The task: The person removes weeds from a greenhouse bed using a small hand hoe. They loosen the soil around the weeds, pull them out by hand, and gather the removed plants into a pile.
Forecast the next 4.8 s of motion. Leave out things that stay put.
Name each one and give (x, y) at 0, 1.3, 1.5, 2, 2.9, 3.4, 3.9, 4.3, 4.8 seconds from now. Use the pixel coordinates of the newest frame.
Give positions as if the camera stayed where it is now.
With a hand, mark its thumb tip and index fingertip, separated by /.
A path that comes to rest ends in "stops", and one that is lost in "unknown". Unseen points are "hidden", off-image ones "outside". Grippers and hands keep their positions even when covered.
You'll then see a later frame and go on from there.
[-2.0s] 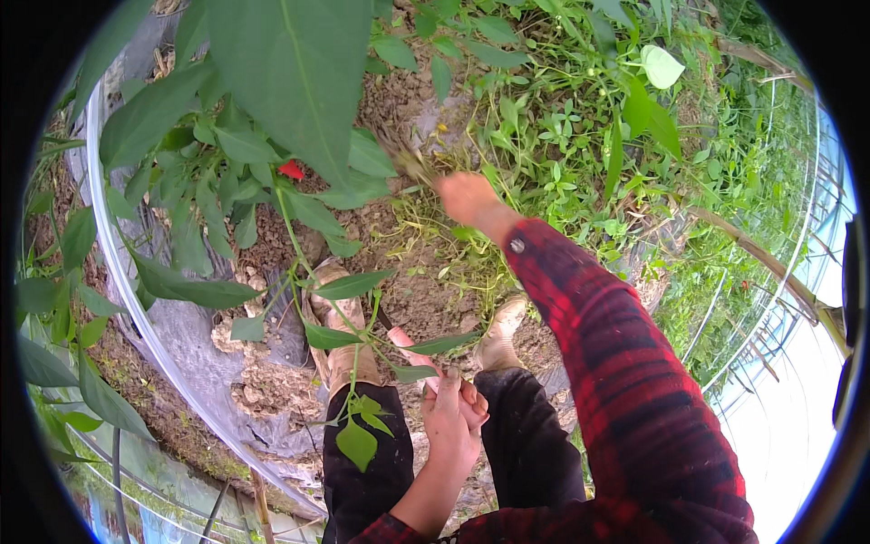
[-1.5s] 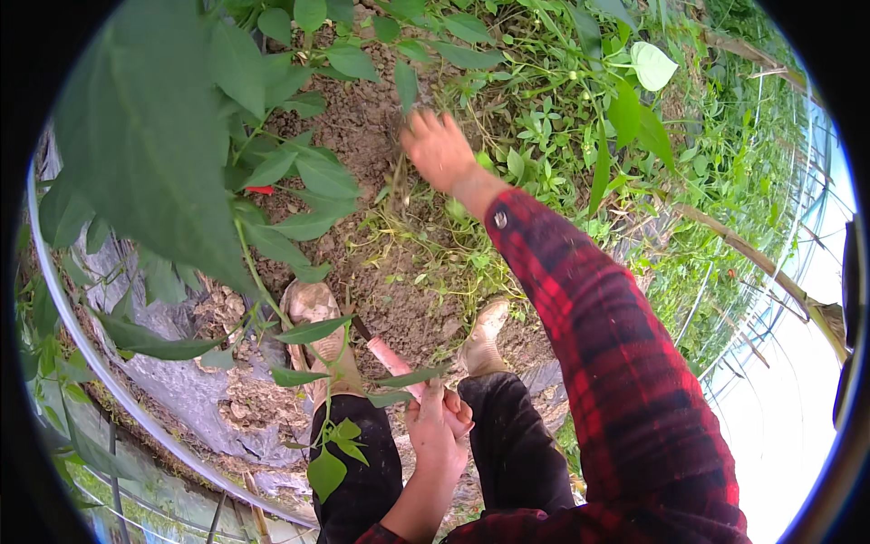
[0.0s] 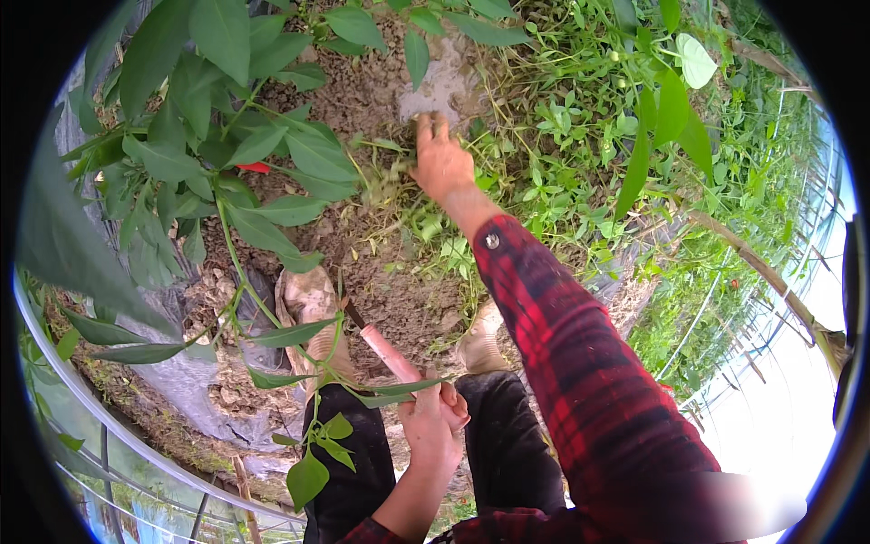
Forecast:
small sickle with pale pink handle: (370, 333) (345, 338) (350, 335) (357, 335) (372, 318) (436, 275) (572, 311) (564, 348) (500, 381)
bunch of green weeds: (424, 207) (387, 227) (385, 236) (436, 290) (397, 290) (439, 245) (439, 245) (416, 237) (437, 254)
left hand: (430, 370)/(437, 392) (415, 374)/(421, 391) (418, 373)/(423, 392) (424, 373)/(424, 386) (432, 366)/(428, 372) (459, 350)/(451, 345) (468, 234)/(412, 218) (379, 217)/(370, 206) (458, 295)/(471, 295)
right hand: (417, 170)/(430, 130) (383, 214)/(396, 197) (386, 228)/(387, 225) (440, 292)/(430, 276) (422, 300)/(420, 281) (487, 257)/(502, 225) (559, 315)/(560, 318) (551, 346)/(550, 348) (488, 383)/(489, 382)

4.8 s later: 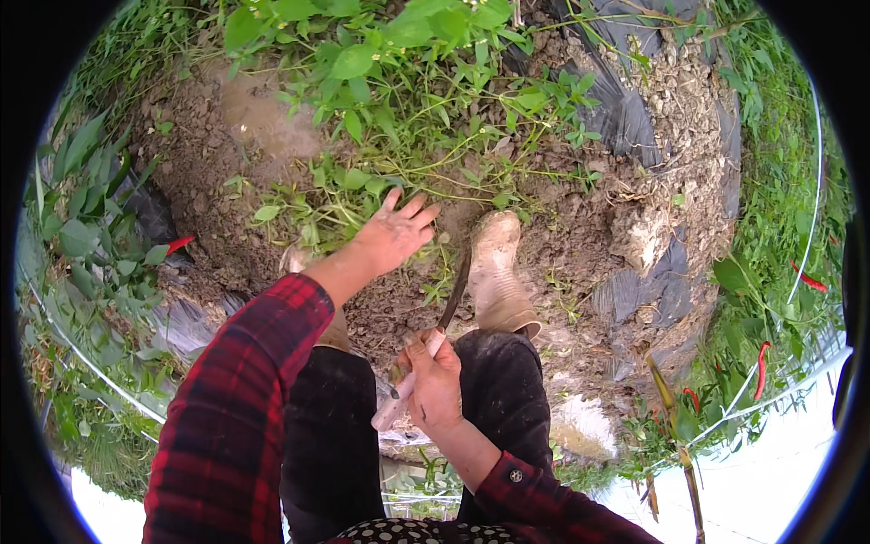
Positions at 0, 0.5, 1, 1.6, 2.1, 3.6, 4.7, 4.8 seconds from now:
small sickle with pale pink handle: (438, 336) (418, 334) (415, 328) (472, 277) (451, 260) (441, 340) (430, 323) (432, 322)
bunch of green weeds: (347, 207) (347, 196) (354, 207) (361, 209) (359, 207) (223, 198) (315, 215) (314, 215)
left hand: (401, 235)/(427, 226) (386, 188)/(398, 167) (381, 209)/(379, 208) (382, 190)/(403, 171) (384, 195)/(381, 196) (210, 248)/(216, 239) (348, 213)/(339, 198) (347, 214)/(342, 211)
right hand: (409, 342)/(414, 340) (394, 339)/(396, 339) (391, 335)/(393, 335) (454, 276)/(454, 281) (438, 256)/(442, 261) (407, 331)/(416, 341) (401, 321)/(411, 328) (402, 320)/(411, 329)

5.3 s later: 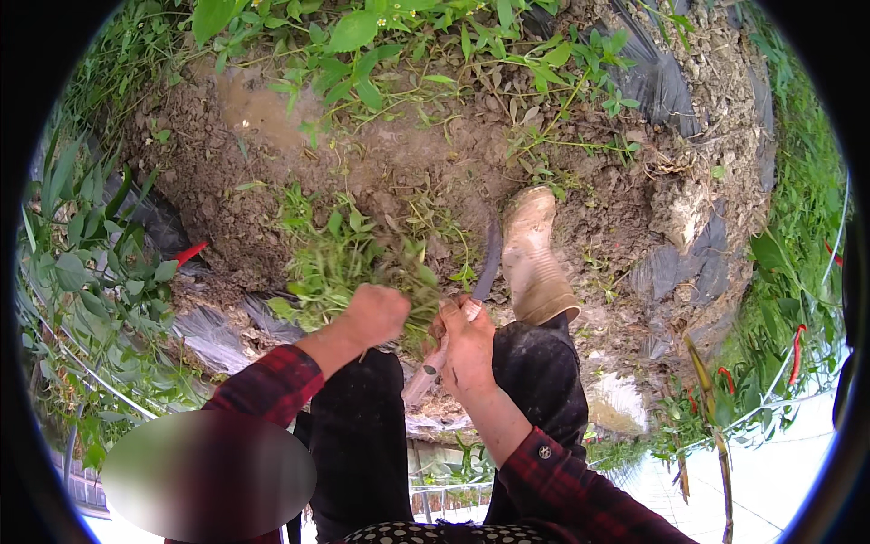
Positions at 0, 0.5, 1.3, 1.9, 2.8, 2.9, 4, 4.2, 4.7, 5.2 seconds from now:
small sickle with pale pink handle: (474, 305) (482, 298) (546, 238) (575, 213) (794, 196) (794, 191) (567, 101) (558, 111) (558, 150) (698, 157)
bunch of green weeds: (347, 269) (394, 233) hidden (325, 131) (414, 94) (379, 95) (411, 88) (407, 90) (391, 112) (268, 140)
left hand: (396, 323)/(393, 320) (420, 220)/(412, 204) unknown
right hand: (443, 303)/(453, 307) (449, 297)/(458, 304) (494, 233)/(506, 243) (549, 249)/(550, 245) (722, 227)/(715, 206) (719, 221)/(712, 203) (568, 150)/(565, 166) (560, 156)/(557, 173) (572, 190)/(576, 195) (666, 226)/(677, 232)

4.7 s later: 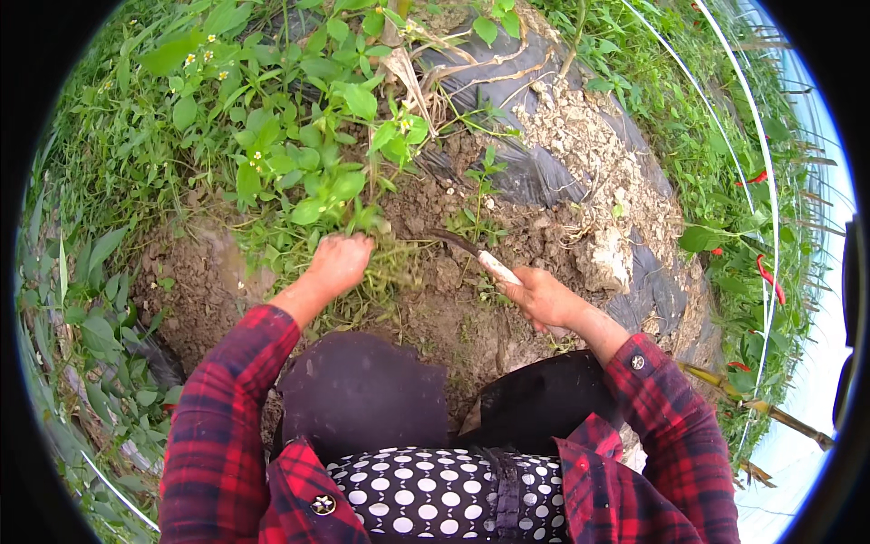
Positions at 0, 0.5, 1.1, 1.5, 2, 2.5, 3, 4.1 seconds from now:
small sickle with pale pink handle: (484, 257) (572, 201) (530, 219) (544, 212) (550, 216) (549, 203) (514, 220) (500, 215)
bunch of green weeds: (356, 269) (261, 299) (344, 256) (280, 275) (423, 260) (235, 338) (264, 261) (208, 313)
left hand: (354, 255)/(359, 246) (257, 321)/(261, 315) (349, 235)/(347, 229) (289, 319)/(288, 309) (440, 238)/(453, 226) (230, 344)/(232, 328) (241, 251)/(247, 225) (211, 321)/(213, 299)
right hand: (504, 280)/(511, 286) (576, 262)/(587, 262) (549, 269)/(560, 263) (557, 266)/(567, 260) (559, 267)/(569, 264) (555, 254)/(562, 251) (519, 269)/(523, 273) (525, 252)/(532, 250)

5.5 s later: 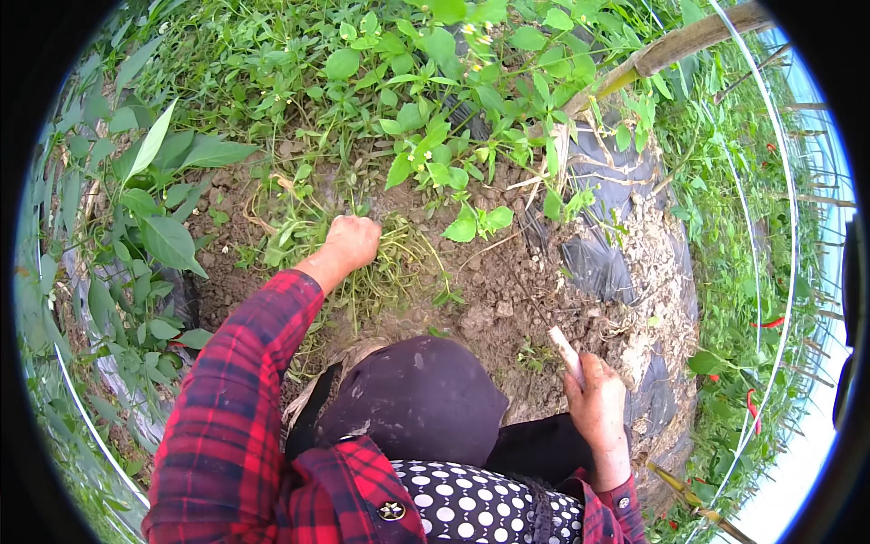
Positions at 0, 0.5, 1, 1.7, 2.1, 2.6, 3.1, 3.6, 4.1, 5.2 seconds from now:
small sickle with pale pink handle: (555, 332) (678, 368) (610, 274) (602, 288) (599, 290) (597, 294) (598, 294) (594, 294) (592, 295) (584, 298)
bunch of green weeds: (360, 261) (274, 230) (287, 251) (331, 267) (327, 213) (336, 186) (286, 298) (392, 170) (294, 262) (295, 244)
left hand: (363, 242)/(365, 233) (226, 242)/(224, 226) (276, 274)/(281, 256) (338, 277)/(339, 269) (330, 192)/(348, 174) (340, 161)/(344, 145) (288, 307)/(293, 287) (390, 139)/(394, 127) (283, 245)/(293, 221) (295, 230)/(297, 198)
right hand: (572, 378)/(584, 367) (651, 407)/(657, 401) (617, 321)/(627, 320) (601, 330)/(612, 332) (597, 330)/(607, 328) (593, 333)/(604, 336) (594, 333)/(606, 334) (589, 332)/(600, 332) (586, 330)/(598, 329) (579, 331)/(590, 330)

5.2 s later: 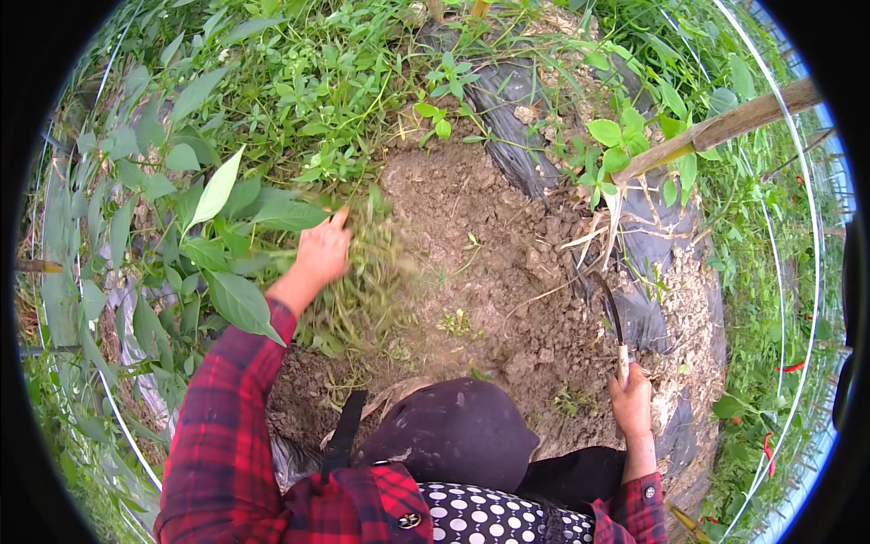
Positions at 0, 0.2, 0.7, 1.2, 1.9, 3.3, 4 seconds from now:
small sickle with pale pink handle: (623, 348) (621, 350) (622, 352) (619, 353) (611, 350) (662, 253) (636, 228)
bunch of green weeds: (347, 279) (358, 253) (351, 323) (329, 273) (345, 277) (510, 186) (508, 190)
left hand: (347, 265)/(350, 234) (355, 234)/(357, 196) (349, 325)/(337, 317) (326, 252)/(318, 229) (346, 260)/(336, 252) (546, 177)/(555, 170) (542, 188)/(553, 180)
right hand: (616, 380)/(626, 379) (612, 379)/(622, 379) (610, 380)/(619, 378) (610, 382)/(619, 378) (609, 383)/(619, 383) (644, 286)/(644, 292) (636, 261)/(639, 266)

